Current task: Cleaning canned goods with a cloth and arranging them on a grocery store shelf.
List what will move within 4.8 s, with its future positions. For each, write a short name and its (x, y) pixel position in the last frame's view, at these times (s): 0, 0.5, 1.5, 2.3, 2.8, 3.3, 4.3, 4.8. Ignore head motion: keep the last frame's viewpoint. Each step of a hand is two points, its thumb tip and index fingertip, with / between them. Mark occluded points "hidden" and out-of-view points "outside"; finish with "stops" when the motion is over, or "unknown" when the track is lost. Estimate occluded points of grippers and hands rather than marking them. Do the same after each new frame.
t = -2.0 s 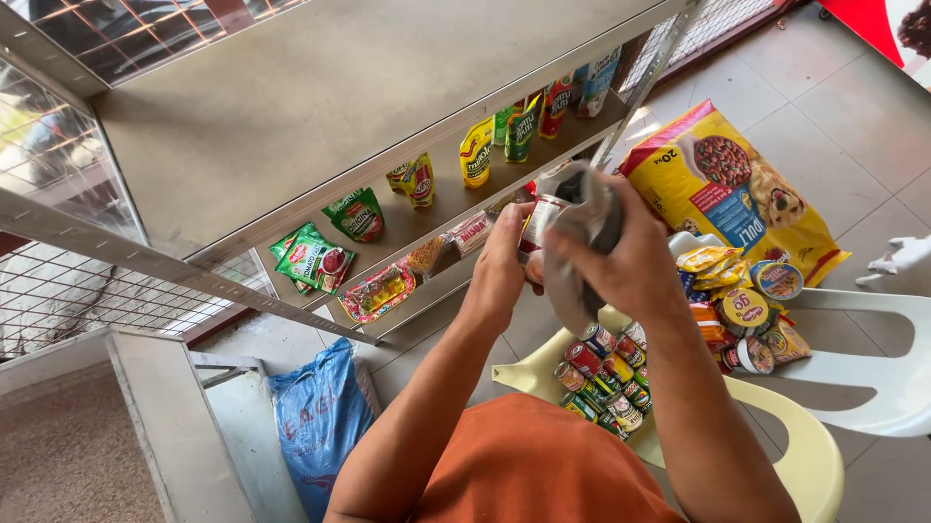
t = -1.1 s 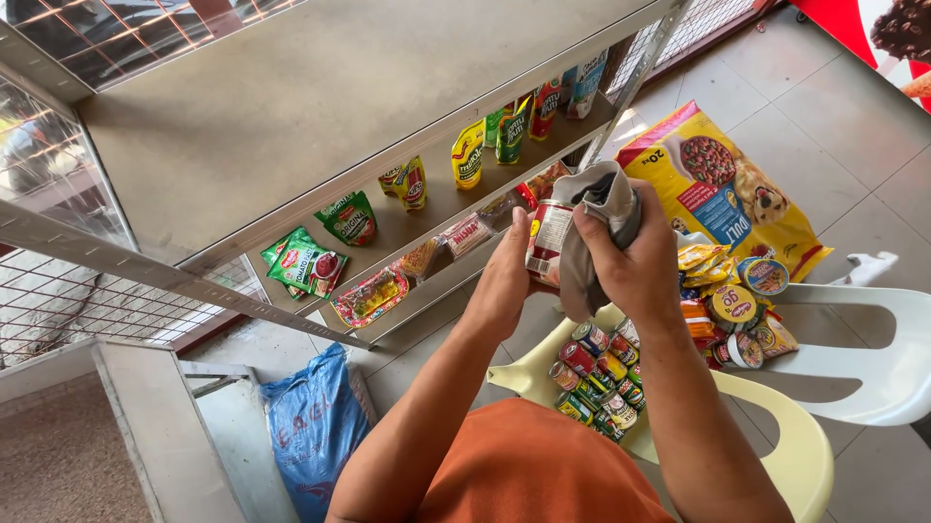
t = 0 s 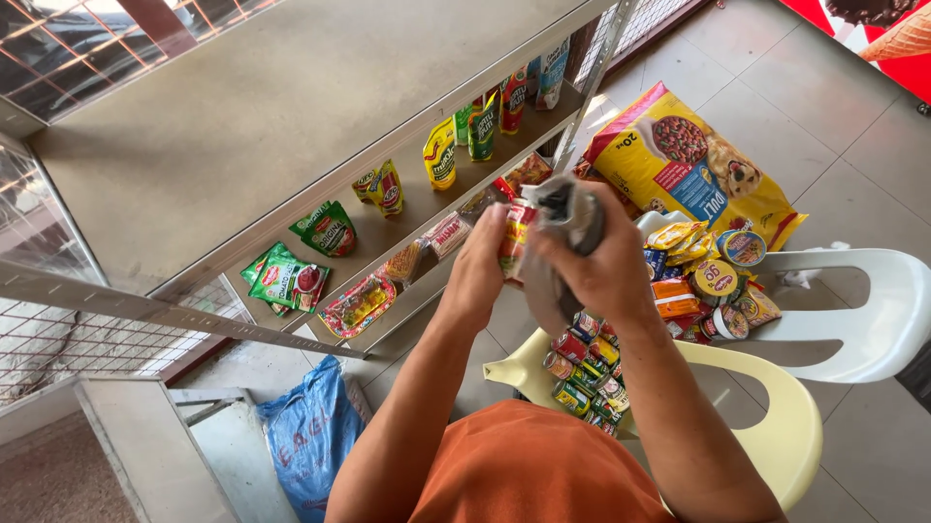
red-labelled beef loaf can: (522, 241) (516, 236) (506, 229) (506, 220) (516, 210) (511, 204) (507, 224) (514, 223)
grey cleaning cloth: (560, 237) (567, 224) (548, 206) (545, 203) (536, 217) (537, 220) (545, 226) (538, 232)
left hand: (491, 207)/(521, 209) (498, 197)/(529, 205) (483, 196)/(521, 203) (479, 179)/(518, 186) (486, 185)/(512, 196) (483, 182)/(516, 186) (485, 188)/(506, 196) (505, 201)/(509, 199)
right hand: (526, 249)/(554, 190) (540, 219)/(561, 186) (528, 202)/(552, 163) (519, 193)/(549, 160) (507, 220)/(538, 156) (500, 247)/(526, 165) (519, 215)/(535, 173) (508, 254)/(519, 180)

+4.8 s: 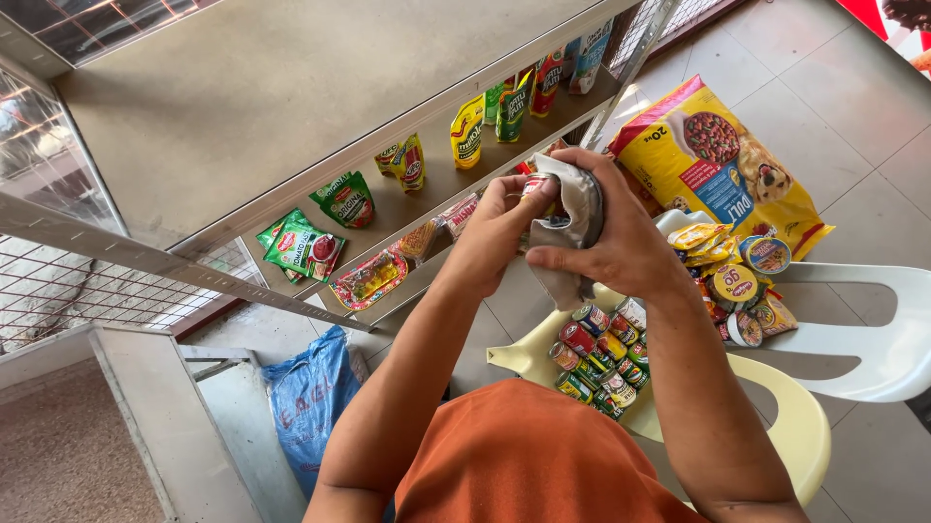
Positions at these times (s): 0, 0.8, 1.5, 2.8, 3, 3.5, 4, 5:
red-labelled beef loaf can: (544, 208) (585, 217) (768, 292) (724, 269) (738, 286) (749, 312) (818, 391) (849, 387)
grey cleaning cloth: (573, 218) (628, 216) (822, 326) (828, 301) (829, 290) (850, 319) (930, 419) outside
left hand: (538, 184)/(540, 183) (578, 156)/(597, 169) (776, 260)/(772, 259) (752, 211)/(783, 245) (761, 218)/(797, 261) (772, 232)/(808, 275) (868, 319)/(902, 362) (919, 315)/(922, 361)
right hand: (540, 239)/(558, 162) (593, 220)/(631, 158) (778, 311)/(851, 274) (763, 304)/(849, 237) (804, 266)/(844, 244) (827, 298)/(897, 277) (912, 390)/outside (929, 391)/outside

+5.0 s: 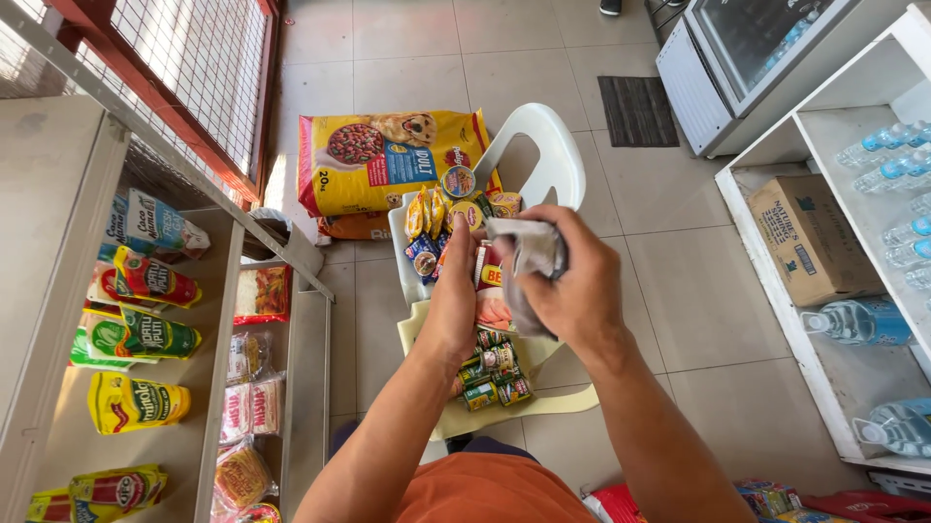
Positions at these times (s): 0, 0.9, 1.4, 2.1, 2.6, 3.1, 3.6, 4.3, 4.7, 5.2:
red-labelled beef loaf can: (493, 288) (368, 319) (330, 327) (341, 295) (350, 268) (283, 368) (205, 435) (136, 428) (94, 437) (115, 447)
grey cleaning cloth: (529, 261) (380, 284) (323, 304) (364, 236) (351, 228) (258, 363) (130, 461) (147, 427) (120, 461) (132, 473)
left hand: (455, 220)/(503, 223) (298, 268)/(372, 264) (256, 278)/(339, 267) (294, 217)/(367, 192) (412, 290)/(294, 211) (336, 382)/(204, 297) (259, 439)/(79, 358) (218, 427)/outside (194, 433)/outside (214, 445)/outside
right hand: (495, 272)/(520, 218) (349, 270)/(378, 240) (291, 292)/(316, 250) (336, 242)/(345, 184) (362, 206)/(332, 220) (258, 361)/(243, 344) (121, 471)/(146, 435) (121, 423)/(151, 406) (90, 461)/(116, 443) (103, 482)/(127, 456)

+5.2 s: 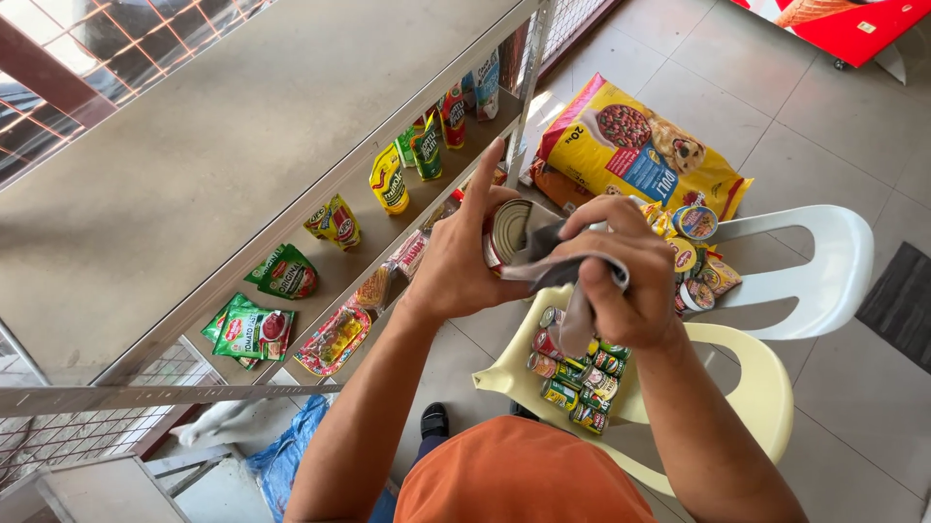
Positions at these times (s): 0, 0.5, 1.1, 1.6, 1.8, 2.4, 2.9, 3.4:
red-labelled beef loaf can: (511, 237) (528, 240) (558, 251) (570, 256) (557, 253) (562, 249) (574, 250) (624, 266)
grey cleaning cloth: (566, 270) (577, 273) (594, 239) (606, 235) (582, 256) (606, 273) (619, 276) (680, 303)
left hand: (542, 287)/(491, 142) (557, 290)/(507, 144) (574, 288)/(534, 146) (589, 293)/(549, 144) (576, 285)/(539, 144) (583, 291)/(554, 151) (594, 301)/(570, 155) (630, 320)/(635, 172)
right hand: (577, 264)/(548, 254) (594, 260)/(565, 250) (615, 224)/(588, 212) (635, 223)/(595, 210) (618, 266)/(571, 249) (640, 268)/(591, 255) (654, 275)/(604, 263) (719, 306)/(663, 285)

